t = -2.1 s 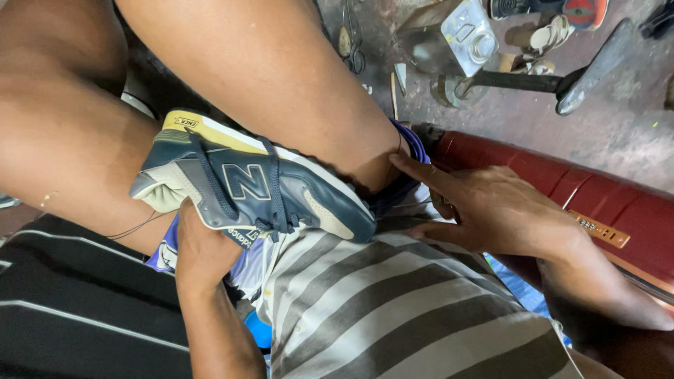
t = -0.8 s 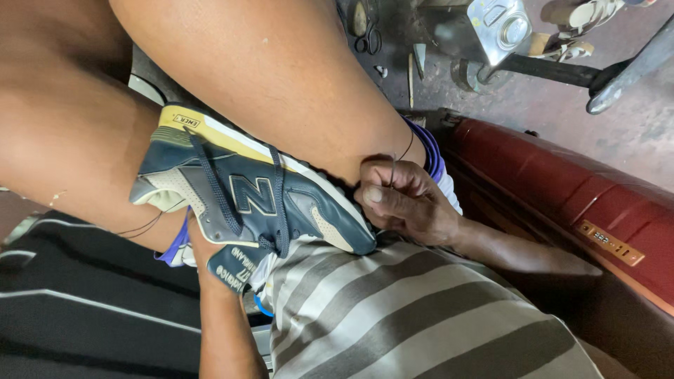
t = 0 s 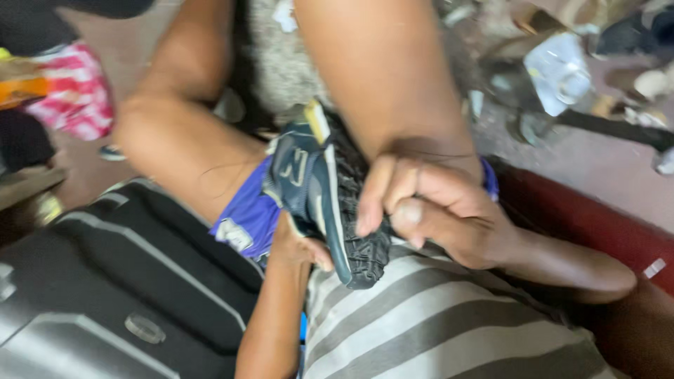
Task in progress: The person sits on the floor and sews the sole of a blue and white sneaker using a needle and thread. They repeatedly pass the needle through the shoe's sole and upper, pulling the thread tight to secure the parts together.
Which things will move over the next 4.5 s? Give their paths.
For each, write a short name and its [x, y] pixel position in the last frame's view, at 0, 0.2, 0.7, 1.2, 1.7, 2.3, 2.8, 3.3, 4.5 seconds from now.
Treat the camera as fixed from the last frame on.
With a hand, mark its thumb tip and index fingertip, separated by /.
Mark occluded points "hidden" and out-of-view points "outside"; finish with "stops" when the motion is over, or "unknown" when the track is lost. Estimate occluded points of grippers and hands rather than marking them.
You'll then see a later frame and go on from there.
blue and white sneaker: [326, 195] [314, 194] [310, 191] [312, 189] [309, 176] [291, 162] [307, 166] [312, 176] [311, 178]
sewing awl needle: [416, 187] [409, 142] [402, 170] [309, 276] [316, 269] [358, 225] hidden hidden hidden
black thread: [448, 158] [430, 150] stops
left hand: [332, 252]/[330, 179] [311, 238]/[310, 172] [297, 227]/[292, 162] [299, 229]/[292, 158] [304, 239]/[292, 157] [349, 238]/[296, 150] [371, 227]/[350, 183] [389, 233]/[376, 212] [389, 223]/[371, 214]
right hand: [406, 209]/[404, 227] [414, 166]/[393, 183] [421, 185]/[399, 159] [347, 282]/[309, 275] [361, 271]/[324, 260] [396, 233]/[364, 219] [430, 208]/[401, 197] [438, 229]/[413, 209] [439, 221]/[419, 205]

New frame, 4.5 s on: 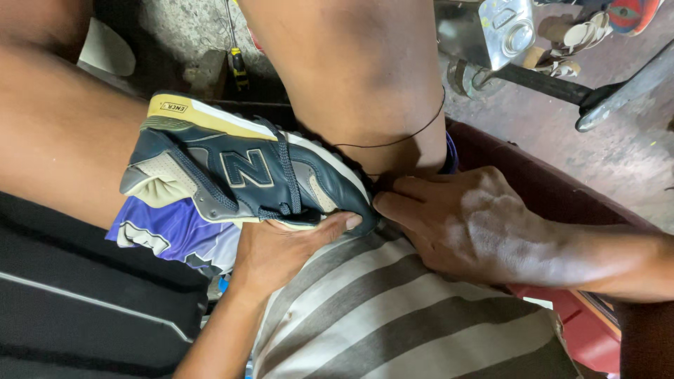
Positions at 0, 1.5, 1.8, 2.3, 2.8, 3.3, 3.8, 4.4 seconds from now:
blue and white sneaker: [253, 168] [230, 171] [256, 170] [288, 161] [279, 168] [303, 153] [306, 147] [308, 140]
black thread: [400, 139] [400, 139] [400, 139] [73, 173] [71, 191] [63, 209] [85, 183] [107, 169]
left hand: [350, 222]/[328, 209] [350, 232]/[315, 197] [314, 276]/[284, 205] [66, 239]/[56, 225] [245, 226]/[229, 203] [172, 235]/[129, 219] [171, 234]/[147, 209] [210, 243]/[136, 203]
right hand: [408, 221]/[386, 205] [405, 207]/[404, 204] [408, 196]/[410, 189] [431, 201]/[424, 198] [439, 190]/[434, 195] [444, 184]/[435, 188] [447, 179]/[440, 185] [453, 176]/[441, 177]

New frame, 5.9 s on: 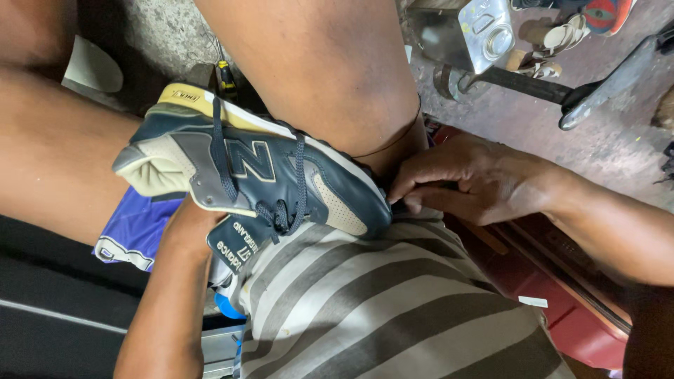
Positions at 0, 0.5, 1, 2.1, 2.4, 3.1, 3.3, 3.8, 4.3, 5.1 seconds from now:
blue and white sneaker: [256, 171] [258, 180] [256, 177] [247, 178] [243, 180] [246, 175] [243, 175] [240, 171] [234, 171] [235, 175]
sewing awl needle: [396, 203] [387, 189] hidden hidden hidden hidden hidden [388, 174] [386, 174] [393, 185]
black thread: [392, 143] [393, 136] [390, 126] [385, 126] [379, 126] [388, 124] [384, 128] [375, 125] stops
left hand: [240, 213]/[243, 187] [289, 196]/[294, 171] [290, 196]/[294, 173] [287, 194]/[291, 172] [285, 195]/[291, 173] [261, 201]/[265, 179] [242, 204]/[245, 184] [233, 208]/[236, 189] [234, 206]/[233, 180] [231, 211]/[232, 186]
right hand: [411, 203]/[393, 200] [412, 196]/[389, 182] [406, 189]/[384, 175] [394, 193]/[376, 184] [389, 194]/[369, 185] [386, 181]/[379, 168] [391, 195]/[387, 183] [384, 191]/[415, 168] [379, 194]/[398, 160] [410, 173]/[416, 162]

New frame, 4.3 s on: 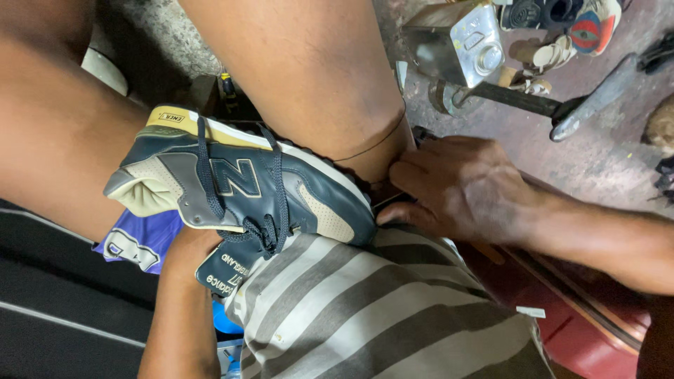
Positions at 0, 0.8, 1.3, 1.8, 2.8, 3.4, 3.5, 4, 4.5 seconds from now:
blue and white sneaker: [242, 187] [243, 193] [262, 185] [272, 172] [264, 174] [269, 184] [275, 182] [248, 192] [237, 206]
sewing awl needle: [390, 199] [397, 208] [402, 202] [415, 196] hidden [412, 220] [407, 215] [432, 173] [455, 135]
black thread: [377, 143] [378, 153] [382, 145] [406, 133] [417, 152] [407, 239] [382, 211] [391, 118] [404, 172]
left hand: [241, 221]/[241, 196] [238, 227]/[240, 203] [304, 255]/[297, 234] [415, 205]/[413, 187] [346, 222]/[359, 171] [415, 257]/[408, 149] [425, 258]/[416, 133] [413, 260]/[408, 136] [405, 258]/[387, 131]
right hand: [382, 219]/[401, 185] [413, 197]/[419, 185] [425, 197]/[433, 193] [429, 203]/[434, 194] [486, 69]/[474, 23] [435, 229]/[423, 205] [410, 236]/[400, 212] [543, 20]/[539, 15] [439, 153]/[427, 150]

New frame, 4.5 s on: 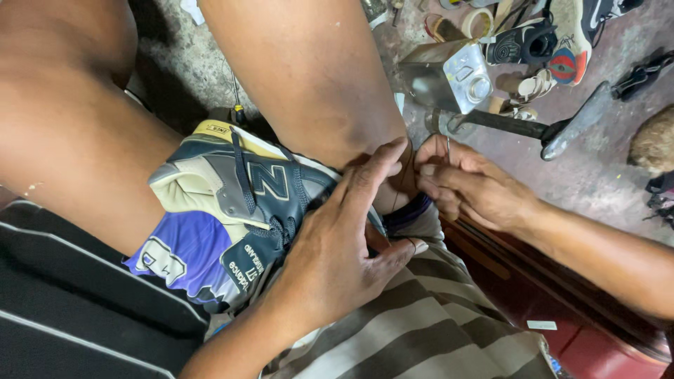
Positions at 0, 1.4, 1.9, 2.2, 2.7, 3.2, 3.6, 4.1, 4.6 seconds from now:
blue and white sneaker: [263, 195] [240, 200] [293, 188] [296, 187] [293, 188] [293, 199] [292, 191] [283, 195] [284, 190]
sewing awl needle: [448, 153] [426, 228] [430, 218] [423, 211] [424, 206] [421, 213] [410, 216] [403, 218] [403, 218]
black thread: [405, 179] [396, 229] [427, 172] [433, 164] [143, 238] [124, 257] [420, 157] [131, 227] [415, 161]
left hand: [410, 250]/[400, 134] [402, 243]/[382, 137] [297, 223]/[293, 205] [284, 210]/[239, 243] [90, 219]/[79, 270] [294, 241]/[295, 219] [275, 212]/[272, 213] [142, 237]/[138, 275] [290, 232]/[282, 189]
right hand: [434, 167]/[423, 165] [425, 255]/[398, 206] [389, 257]/[401, 188] [388, 241]/[396, 183] [391, 229]/[397, 175] [387, 232]/[393, 185] [380, 236]/[388, 185] [374, 241]/[380, 190] [372, 243]/[375, 186]

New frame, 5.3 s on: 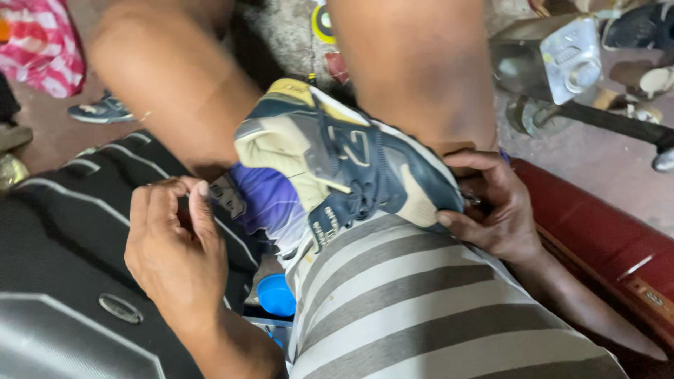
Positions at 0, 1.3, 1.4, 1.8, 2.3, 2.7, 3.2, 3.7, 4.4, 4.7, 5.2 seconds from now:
blue and white sneaker: [348, 160] [368, 160] [369, 159] [371, 160] [371, 161] [361, 159] [348, 161] [341, 156] [332, 160] [334, 157] [338, 173]
sewing awl needle: [472, 199] [493, 201] [494, 198] [494, 199] [495, 198] [490, 195] [477, 213] [476, 214] [459, 202] [561, 176] hidden
black thread: [216, 174] [218, 186] [298, 203] [286, 207] [290, 203] [222, 183] [492, 148] [486, 150] [503, 154] [522, 138] [491, 153]
left hand: [199, 181]/[192, 189] [286, 205]/[275, 185] [297, 213]/[284, 204] [272, 202]/[248, 189] [188, 233]/[158, 209] [352, 206]/[354, 181] [342, 187]/[340, 150] [334, 179]/[328, 148] [313, 155]/[319, 150] [329, 186]/[327, 165] [347, 213]/[352, 183]
right hand: [439, 218]/[452, 164] [460, 212]/[475, 158] [462, 213]/[476, 160] [460, 214]/[476, 159] [462, 211]/[477, 154] [458, 213]/[474, 154] [463, 256]/[466, 153] [481, 234]/[472, 167] [455, 236]/[457, 191] [542, 184]/[531, 198] [424, 226]/[449, 228]

